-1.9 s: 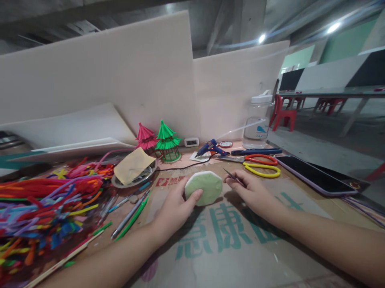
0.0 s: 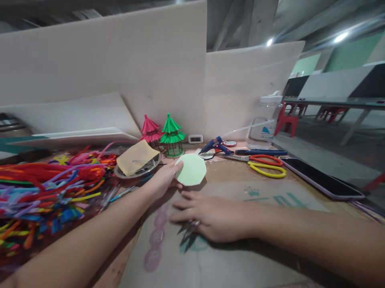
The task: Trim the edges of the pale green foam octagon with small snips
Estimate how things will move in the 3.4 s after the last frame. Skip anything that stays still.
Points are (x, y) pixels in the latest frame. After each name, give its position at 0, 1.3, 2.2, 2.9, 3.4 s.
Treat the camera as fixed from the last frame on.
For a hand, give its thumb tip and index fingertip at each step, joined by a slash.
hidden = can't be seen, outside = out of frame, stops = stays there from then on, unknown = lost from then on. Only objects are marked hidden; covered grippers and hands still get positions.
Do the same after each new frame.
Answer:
pale green foam octagon: (191, 170) (212, 187) (211, 189) (211, 181) (213, 183)
small dark metal snips: (189, 231) (242, 178) (230, 190) (237, 174) (236, 175)
left hand: (184, 163)/(189, 164) (209, 189)/(213, 188) (204, 190)/(216, 184) (209, 186)/(209, 180) (207, 188)/(210, 184)
right hand: (192, 232)/(166, 236) (243, 183)/(233, 173) (233, 194)/(220, 184) (240, 178)/(228, 169) (238, 179)/(227, 171)

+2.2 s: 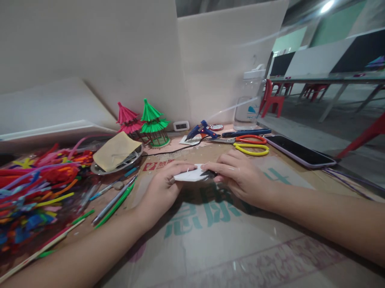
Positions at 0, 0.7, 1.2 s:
pale green foam octagon: (192, 174) (193, 166) (195, 168)
small dark metal snips: (211, 174) (218, 156) (216, 157)
left hand: (185, 176)/(198, 169) (190, 172)/(191, 165) (188, 173)/(191, 170)
right hand: (213, 177)/(202, 168) (220, 160)/(209, 153) (219, 161)/(208, 155)

